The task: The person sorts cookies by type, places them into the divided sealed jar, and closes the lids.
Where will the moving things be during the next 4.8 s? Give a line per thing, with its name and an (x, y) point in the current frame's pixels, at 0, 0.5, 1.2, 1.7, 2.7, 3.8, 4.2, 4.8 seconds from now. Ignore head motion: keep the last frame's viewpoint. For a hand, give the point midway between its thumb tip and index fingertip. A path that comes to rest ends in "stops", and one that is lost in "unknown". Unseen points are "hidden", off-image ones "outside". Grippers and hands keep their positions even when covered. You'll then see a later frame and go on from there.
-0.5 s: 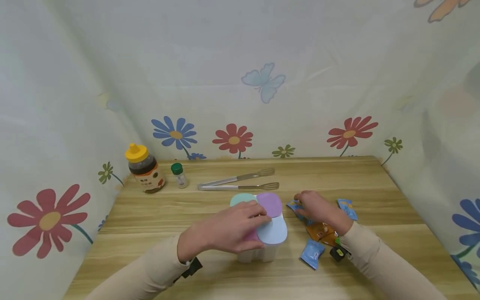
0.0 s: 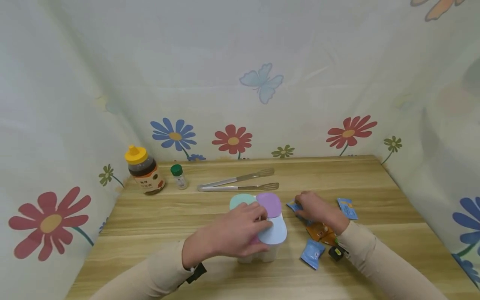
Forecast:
light blue flip lid of the divided jar: (275, 232) (275, 231) (278, 225) (267, 220) (264, 208) (261, 206) stops
blue cookie packet: (294, 208) (292, 207) (292, 206) (294, 205) (300, 203) (293, 211) (289, 216) (274, 221)
left hand: (265, 236) (265, 239) (265, 234) (262, 222) (258, 213) (257, 206) stops
right hand: (290, 208) (288, 209) (290, 208) (291, 208) (291, 201) (289, 206) (287, 210) (274, 217)

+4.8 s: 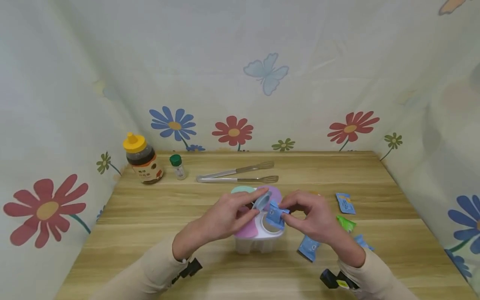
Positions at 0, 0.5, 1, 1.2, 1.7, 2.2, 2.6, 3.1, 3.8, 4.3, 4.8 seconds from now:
right hand: (275, 211) (272, 217) (276, 222) (276, 224) (280, 215) (285, 215) (289, 222) (293, 227) (299, 235) (297, 240) (297, 241)

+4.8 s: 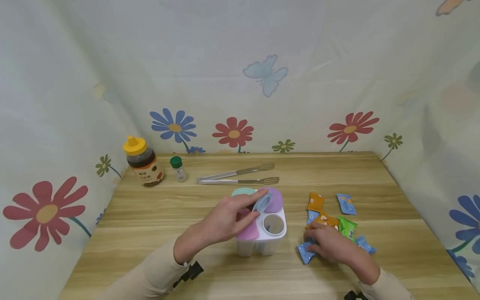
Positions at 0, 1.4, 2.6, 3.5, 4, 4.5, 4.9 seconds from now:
blue cookie packet: (307, 252) (306, 245) (301, 225) (301, 216) (294, 213) (282, 209) (280, 211)
right hand: (299, 242) (299, 241) (298, 224) (300, 213) (295, 209) (285, 206) (281, 207)

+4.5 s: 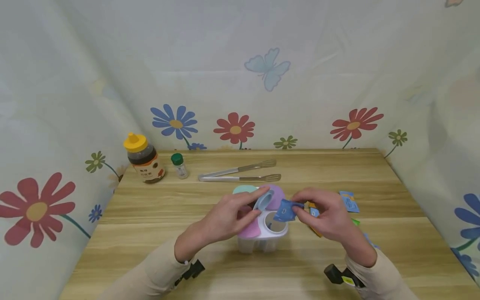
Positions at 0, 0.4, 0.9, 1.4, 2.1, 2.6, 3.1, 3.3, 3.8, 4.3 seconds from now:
blue cookie packet: (286, 211) (283, 213) (280, 214) (277, 218) (275, 221) hidden hidden hidden hidden hidden
right hand: (287, 205) (284, 207) (282, 208) (277, 212) (273, 220) (276, 223) (289, 194) (293, 193) (302, 201) (307, 210)

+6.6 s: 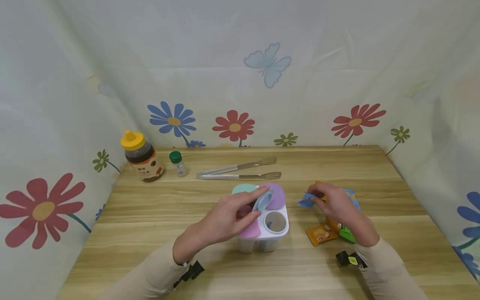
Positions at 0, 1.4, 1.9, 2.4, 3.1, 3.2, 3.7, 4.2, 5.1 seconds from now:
blue cookie packet: (308, 200) (297, 206) (289, 211) (279, 219) (272, 222) (272, 222) hidden hidden hidden
right hand: (303, 195) (294, 201) (285, 206) (276, 212) (266, 220) (265, 221) (270, 229) (271, 226) (299, 194)

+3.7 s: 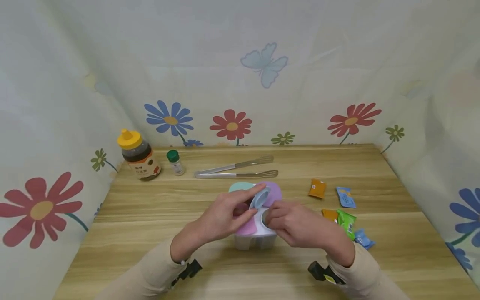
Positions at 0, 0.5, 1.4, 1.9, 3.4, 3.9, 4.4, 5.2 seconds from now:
right hand: (266, 226) (267, 223) (295, 192) (314, 180) (334, 193) stops

